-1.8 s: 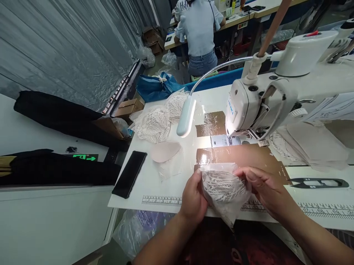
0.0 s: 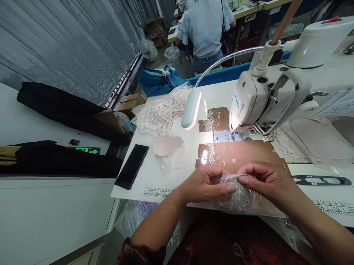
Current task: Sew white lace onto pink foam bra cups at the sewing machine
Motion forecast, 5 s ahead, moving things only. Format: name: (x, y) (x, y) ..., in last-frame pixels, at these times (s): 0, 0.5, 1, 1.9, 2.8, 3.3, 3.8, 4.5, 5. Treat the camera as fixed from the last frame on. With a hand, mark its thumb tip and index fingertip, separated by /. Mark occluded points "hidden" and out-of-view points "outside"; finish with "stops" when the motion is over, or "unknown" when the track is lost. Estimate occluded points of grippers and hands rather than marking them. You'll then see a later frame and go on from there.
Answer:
pink foam bra cup with white lace: (239, 195) (195, 166) (216, 144) (217, 141) (221, 164) (224, 180) (224, 176) (228, 171) (221, 162)
left hand: (238, 188)/(234, 187) (184, 151)/(187, 150) (236, 154)/(235, 160) (227, 147)/(232, 141) (226, 171)/(236, 167) (229, 163)/(222, 159) (218, 153)/(207, 151) (231, 157)/(231, 145) (226, 151)/(231, 138)
right hand: (236, 179)/(237, 183) (237, 170)/(226, 156) (254, 154)/(242, 154) (252, 151)/(233, 142) (248, 156)/(232, 152) (246, 163)/(235, 164) (243, 163)/(235, 163) (242, 160)/(235, 147) (247, 149)/(235, 142)

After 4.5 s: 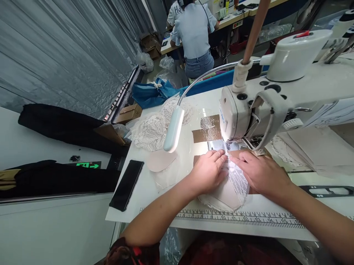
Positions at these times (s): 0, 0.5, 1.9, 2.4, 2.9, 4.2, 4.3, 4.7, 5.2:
pink foam bra cup with white lace: (226, 185) (218, 175) (209, 165) (209, 164) (208, 163) (208, 151) (208, 151) (205, 145) (204, 145)
left hand: (228, 170)/(227, 156) (222, 163)/(227, 148) (224, 175)/(233, 172) (223, 174)/(232, 171) (225, 175)/(232, 168) (222, 162)/(229, 156) (222, 160)/(229, 155) (218, 152)/(227, 149) (216, 151)/(225, 148)
right hand: (240, 171)/(231, 158) (244, 160)/(231, 153) (252, 177)/(237, 177) (249, 173)/(239, 176) (251, 173)/(237, 174) (244, 164)/(233, 161) (244, 162)/(232, 158) (242, 159)/(225, 152) (240, 161)/(228, 154)

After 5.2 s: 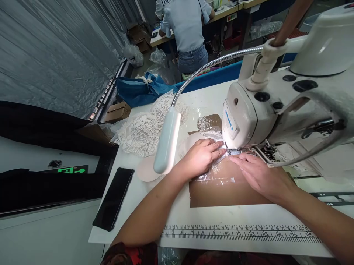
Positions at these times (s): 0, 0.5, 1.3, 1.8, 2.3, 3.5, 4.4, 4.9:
pink foam bra cup with white lace: (202, 149) (203, 150) (216, 179) (217, 180) (214, 173) (212, 164) (207, 156) (208, 154)
left hand: (216, 156)/(226, 152) (216, 158)/(224, 151) (226, 176)/(220, 176) (227, 177)/(230, 166) (223, 176)/(228, 173) (225, 168)/(230, 159) (227, 176)/(230, 166) (227, 174)/(230, 161)
right hand: (243, 166)/(230, 159) (245, 166)/(230, 158) (246, 177)/(234, 176) (246, 170)/(232, 165) (245, 176)/(234, 177) (243, 166)/(232, 161) stops

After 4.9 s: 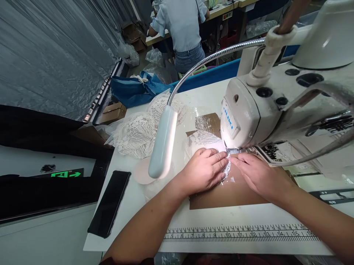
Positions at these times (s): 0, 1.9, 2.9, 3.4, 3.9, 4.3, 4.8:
left hand: (227, 175)/(229, 161) (229, 175)/(228, 170) (228, 162)/(222, 166) (225, 160)/(218, 169) (226, 161)/(219, 171) (228, 170)/(226, 167) (229, 172)/(231, 162)
right hand: (243, 165)/(230, 159) (250, 168)/(232, 161) (247, 169)/(230, 164) (247, 169)/(230, 164) (237, 161)/(227, 158) (246, 165)/(232, 160) (244, 171)/(229, 162)

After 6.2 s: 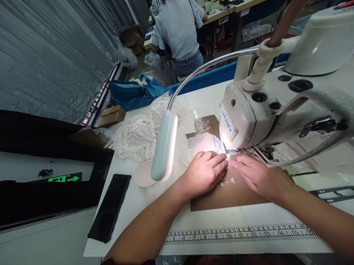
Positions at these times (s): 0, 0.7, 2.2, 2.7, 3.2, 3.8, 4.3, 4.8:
pink foam bra cup with white lace: (204, 151) (203, 150) (186, 139) stops
pink foam bra cup with white lace: (147, 177) (147, 177) (151, 180) (240, 231) (237, 208) (236, 193) (231, 192) (224, 184)
left hand: (226, 172)/(228, 164) (225, 170)/(226, 163) (145, 172)/(144, 173) (227, 218)/(217, 193) (232, 191)/(232, 170) (223, 167)/(220, 169) (231, 176)/(227, 167) (228, 175)/(226, 155)

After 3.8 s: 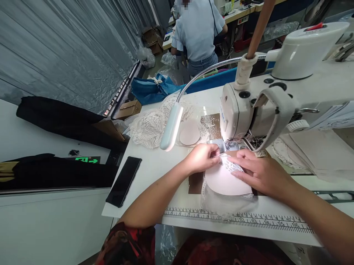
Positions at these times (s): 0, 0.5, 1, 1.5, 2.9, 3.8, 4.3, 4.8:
pink foam bra cup with white lace: (228, 180) (224, 180) (219, 174) (212, 165) (210, 162) (213, 165) (212, 159) (210, 154)
left hand: (221, 160)/(218, 160) (227, 167)/(225, 160) (225, 167)/(226, 150) (223, 169)/(227, 158) (220, 161)/(227, 156) (222, 164)/(229, 156) (221, 160)/(227, 154) (221, 158)/(223, 149)
right hand: (235, 170)/(228, 162) (235, 165)/(228, 156) (233, 162)/(230, 153) (243, 158)/(235, 155) (240, 162)/(228, 156) (241, 164)/(231, 161) (241, 161)/(227, 154) (238, 159)/(227, 153)

